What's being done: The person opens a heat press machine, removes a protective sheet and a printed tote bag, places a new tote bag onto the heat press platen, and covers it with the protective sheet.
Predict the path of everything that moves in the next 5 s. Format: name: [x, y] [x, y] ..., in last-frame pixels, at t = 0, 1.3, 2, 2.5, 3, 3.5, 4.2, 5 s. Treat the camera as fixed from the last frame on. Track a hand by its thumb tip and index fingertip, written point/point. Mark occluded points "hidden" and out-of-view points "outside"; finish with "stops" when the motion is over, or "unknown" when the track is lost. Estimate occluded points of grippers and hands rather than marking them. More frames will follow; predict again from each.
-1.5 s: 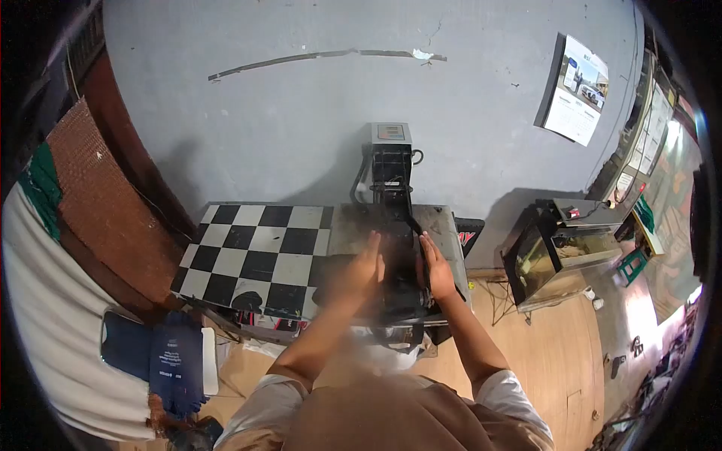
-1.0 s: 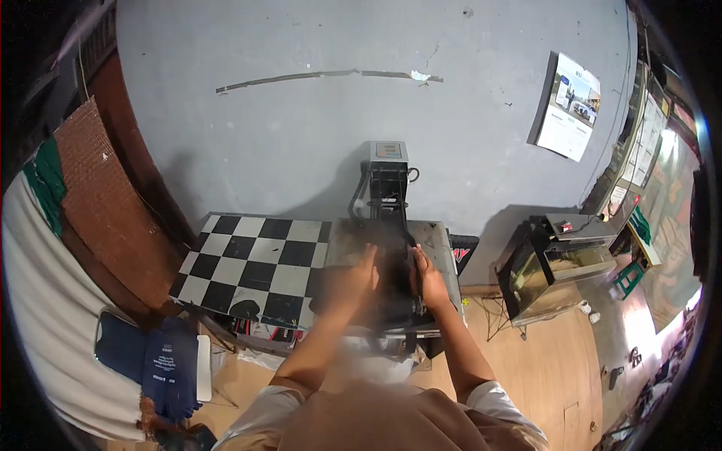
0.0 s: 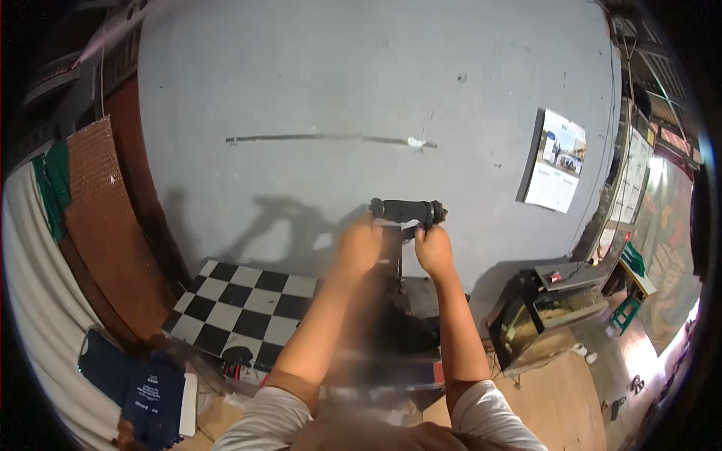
heat press with black lever handle: [393, 299] [391, 247] [386, 249] stops
white protective sheet: hidden [362, 323] [362, 323] [362, 323] [362, 323] [359, 322] [353, 330] [322, 326]
left hand: [375, 224]/[370, 227] [377, 144]/[370, 149] [378, 183]/[377, 167] [364, 262]/[368, 247] [332, 355]/[335, 349] [328, 364]/[327, 347] [316, 351]/[317, 347] [295, 346]/[298, 325]
right hand: [419, 229]/[422, 232] [410, 141]/[414, 146] [412, 173]/[417, 167] [413, 276]/[405, 269] [387, 362]/[382, 355] [377, 365]/[378, 360] [383, 372]/[383, 368] [349, 354]/[348, 337]

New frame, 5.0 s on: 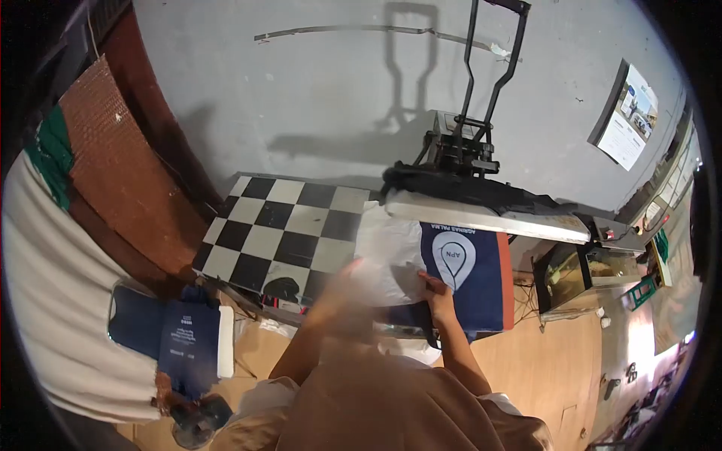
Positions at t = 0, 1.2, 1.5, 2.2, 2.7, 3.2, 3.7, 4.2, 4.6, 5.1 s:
white protective sheet: [389, 257] [349, 248] [350, 249] [344, 242] [346, 247] stops
navy tote bag with teardrop logo: [453, 274] [453, 274] [453, 274] [453, 274] [453, 274] [448, 271] [448, 270] [447, 270] [436, 278] [435, 282]
left hand: [359, 287]/[361, 258] [314, 279]/[318, 260] [317, 277]/[322, 260] [318, 268]/[320, 246] [363, 276]/[366, 252] [396, 299]/[394, 280] [400, 305]/[394, 292] [407, 298]/[407, 274] [393, 311]/[393, 265] [400, 308]/[396, 272]
right hand: [421, 294]/[419, 272] [358, 285]/[364, 271] [351, 284]/[355, 267] [338, 270]/[342, 253] [403, 273]/[407, 254] [488, 300]/[496, 285] [501, 308]/[506, 308] [490, 308]/[503, 295] [494, 314]/[498, 287] [488, 308]/[486, 286]

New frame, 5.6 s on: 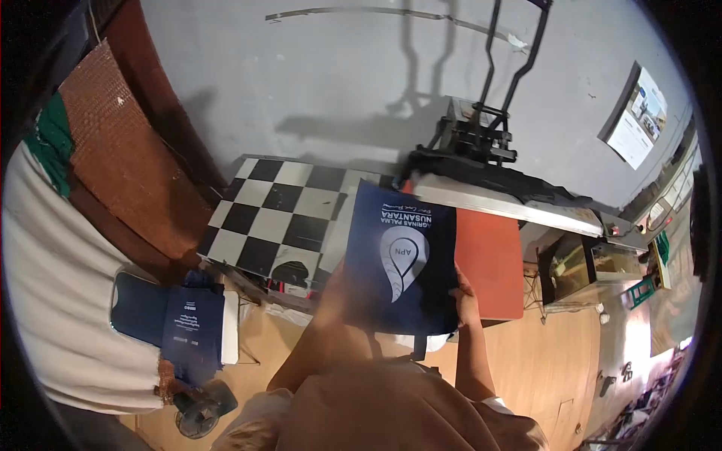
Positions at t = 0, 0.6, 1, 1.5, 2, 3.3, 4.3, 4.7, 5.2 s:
navy tote bag with teardrop logo: [400, 262] [299, 257] [274, 249] [288, 228] [289, 222] [293, 212] stops
left hand: [353, 292]/[357, 254] [246, 279]/[247, 249] [226, 263]/[226, 235] [244, 231]/[246, 214] [257, 241]/[256, 225] [263, 238]/[265, 218] [266, 222]/[268, 206] [268, 222]/[268, 205] [268, 212]/[270, 198]
right hand: [450, 297]/[452, 261] [329, 286]/[329, 254] [299, 271]/[300, 244] [315, 246]/[323, 226] [306, 250]/[309, 232] [305, 246]/[311, 226] [275, 231]/[279, 216] [305, 228]/[312, 213] [283, 218]/[288, 205]

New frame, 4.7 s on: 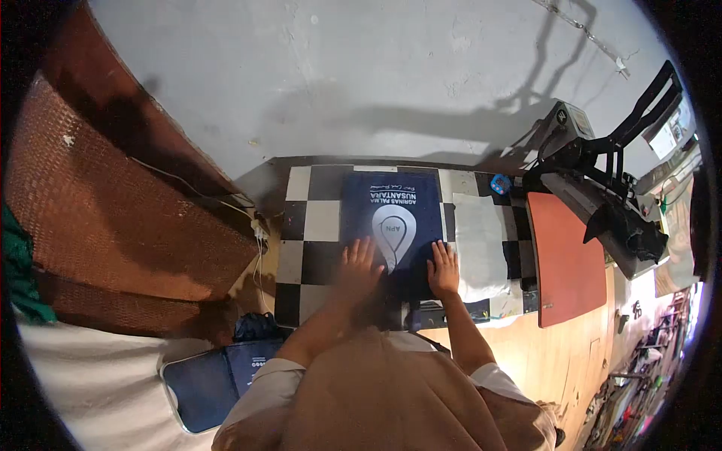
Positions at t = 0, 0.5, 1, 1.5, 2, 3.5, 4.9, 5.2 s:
navy tote bag with white text: [253, 368] [253, 368] [253, 368] [253, 368] [253, 368] [253, 368] [272, 378] [267, 381]
left hand: [384, 266]/[373, 242] [375, 252]/[372, 231] [375, 251]/[368, 226] [375, 250]/[366, 222] [354, 294]/[350, 271] [275, 361]/[256, 348] [239, 382]/[232, 377] [236, 383]/[229, 378]
right hand: [429, 262]/[435, 242] [398, 255]/[400, 236] [414, 255]/[421, 235] [427, 277]/[434, 257] [429, 287]/[436, 265] [306, 326]/[289, 316] [240, 348]/[237, 341] [234, 351]/[234, 348]

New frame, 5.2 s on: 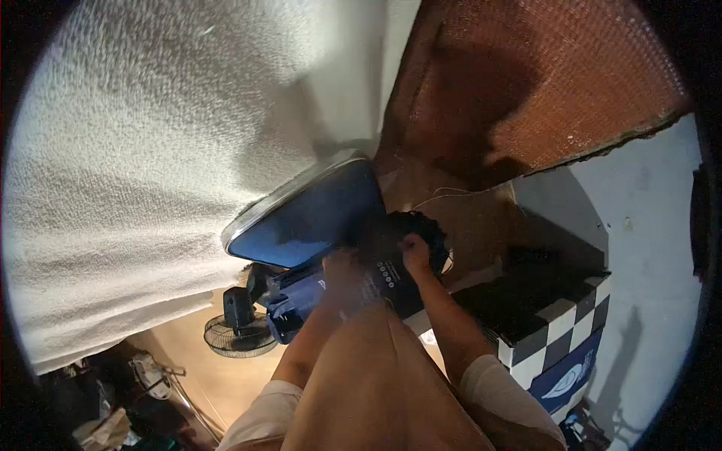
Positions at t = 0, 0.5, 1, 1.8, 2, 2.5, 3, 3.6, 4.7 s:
navy tote bag with white text: [361, 286] [457, 359] hidden hidden hidden hidden hidden hidden hidden
left hand: [359, 266]/[359, 251] [442, 301]/[445, 289] outside outside outside outside outside outside outside
right hand: [402, 242]/[404, 239] [444, 287]/[451, 281] [500, 447]/[499, 433] outside outside outside outside outside outside

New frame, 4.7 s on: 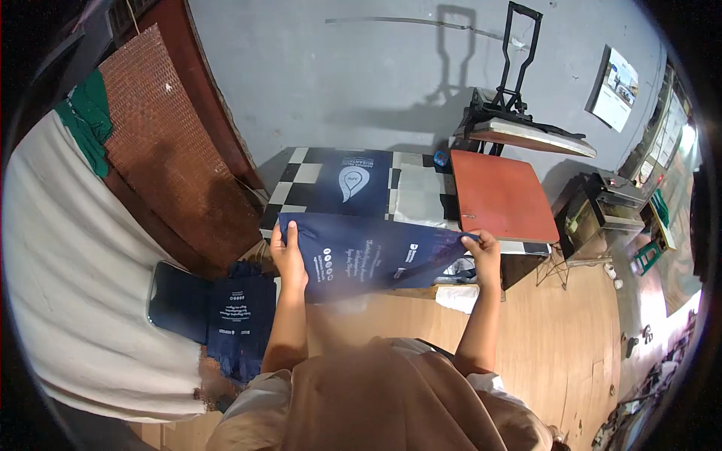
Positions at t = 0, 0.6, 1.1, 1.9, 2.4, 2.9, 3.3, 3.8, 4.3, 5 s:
navy tote bag with white text: [363, 257] [366, 263] [353, 279] [384, 263] [352, 279] [393, 277] [404, 271] [405, 264] [404, 268] [397, 275]
left hand: [290, 223]/[295, 219] [283, 229]/[294, 230] [385, 258]/[381, 248] [330, 240]/[328, 233] [390, 257]/[384, 246] [371, 260]/[361, 249] [342, 262]/[334, 254] [318, 251]/[316, 249] [324, 253]/[319, 245] [387, 241]/[382, 237]
right hand: [463, 239]/[464, 238] [471, 229]/[467, 228] [389, 259]/[389, 258] [448, 236]/[454, 228] [386, 260]/[391, 257] [426, 233]/[422, 238] [465, 225]/[459, 225] [483, 227]/[477, 225] [461, 231]/[456, 229] [417, 239]/[420, 230]

